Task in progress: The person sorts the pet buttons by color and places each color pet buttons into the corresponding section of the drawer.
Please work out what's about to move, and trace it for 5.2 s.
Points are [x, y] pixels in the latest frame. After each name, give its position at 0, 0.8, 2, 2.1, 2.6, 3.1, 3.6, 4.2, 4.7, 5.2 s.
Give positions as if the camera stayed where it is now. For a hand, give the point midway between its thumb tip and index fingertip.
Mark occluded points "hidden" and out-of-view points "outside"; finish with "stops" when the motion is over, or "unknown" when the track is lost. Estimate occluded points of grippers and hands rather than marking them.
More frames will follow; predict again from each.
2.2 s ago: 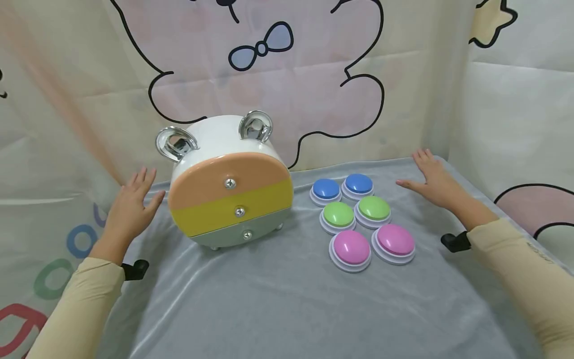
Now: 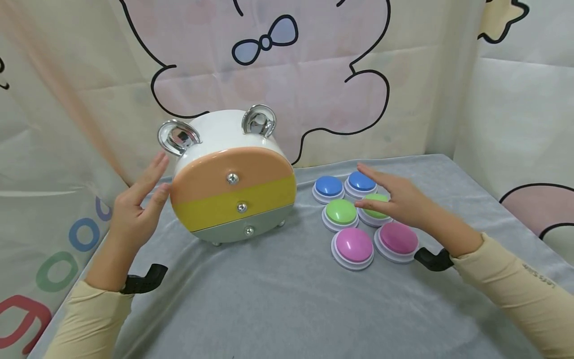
orange drawer with silver knob: [232, 176] [232, 176] [232, 176] [232, 176] [232, 176] [232, 176] [232, 175] [232, 178] [234, 184] [237, 191]
left hand: [169, 172] [173, 172] [179, 164] stops
right hand: [362, 187] [343, 198] [288, 202] [282, 205] [254, 202] [235, 187] [233, 181] [235, 181] [237, 191] [241, 207]

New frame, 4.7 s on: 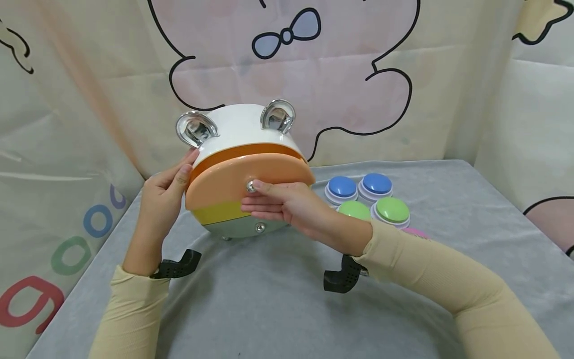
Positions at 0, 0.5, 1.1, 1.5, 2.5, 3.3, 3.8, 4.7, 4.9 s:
orange drawer with silver knob: [249, 179] [252, 187] [254, 196] [255, 198] stops
right hand: [252, 187] [257, 203] [259, 218] [261, 225] [268, 254] [337, 215] [347, 172] [345, 182] [345, 184]

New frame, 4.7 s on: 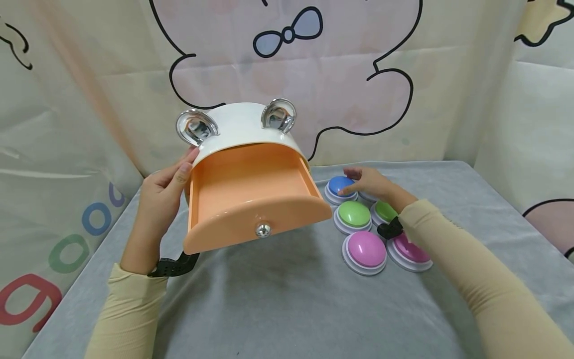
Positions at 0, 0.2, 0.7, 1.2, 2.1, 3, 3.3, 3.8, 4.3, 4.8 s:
blue pet button: [340, 188] [341, 188] [341, 186] [341, 170] [333, 145] [302, 133] [276, 144] [247, 164] [230, 183] [224, 194]
right hand: [345, 182] [345, 185] [344, 183] [345, 167] [338, 138] [303, 127] [277, 136] [247, 156] [229, 176] [225, 189]

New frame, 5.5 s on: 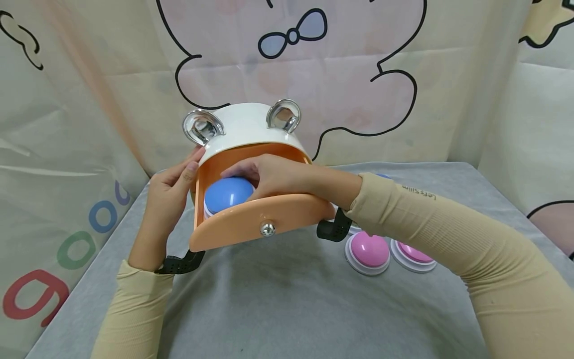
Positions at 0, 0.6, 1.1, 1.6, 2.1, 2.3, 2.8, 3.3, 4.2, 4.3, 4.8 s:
blue pet button: [384, 177] [384, 177] [384, 177] [384, 177] [384, 177] [384, 177] [384, 177] [374, 184] [356, 153] [348, 149] [323, 152]
right hand: [231, 195] [263, 159] [336, 143] [370, 152] [387, 161] [389, 167] [386, 178] [384, 182] [368, 147] [360, 143] [337, 144]

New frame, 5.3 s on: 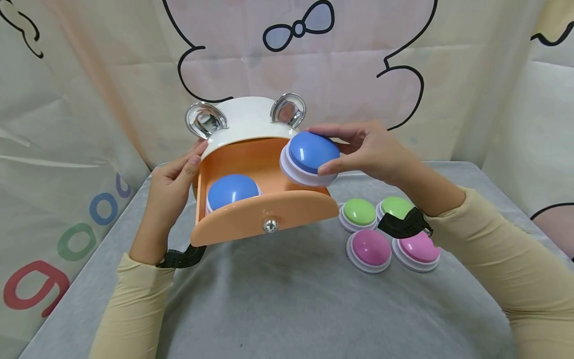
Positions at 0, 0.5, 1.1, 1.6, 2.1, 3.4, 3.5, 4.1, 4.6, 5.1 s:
blue pet button: [310, 159] [294, 168] [287, 177] stops
right hand: [316, 150] [298, 162] [290, 173] [292, 176] [293, 178] [299, 233] [291, 238] [274, 229] [271, 222] [270, 209]

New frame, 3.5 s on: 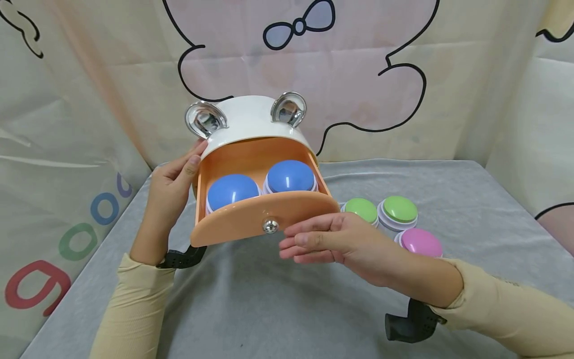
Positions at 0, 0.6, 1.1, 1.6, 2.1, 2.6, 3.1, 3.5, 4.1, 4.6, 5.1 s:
orange drawer with silver knob: [264, 197] [264, 197] [263, 195] [262, 189] [261, 185] [260, 182] [258, 176] [257, 171] [256, 167] stops
right hand: [292, 239] [275, 229] [271, 223] [270, 210] [268, 205] [266, 196] [264, 187] [262, 179] [260, 172] stops

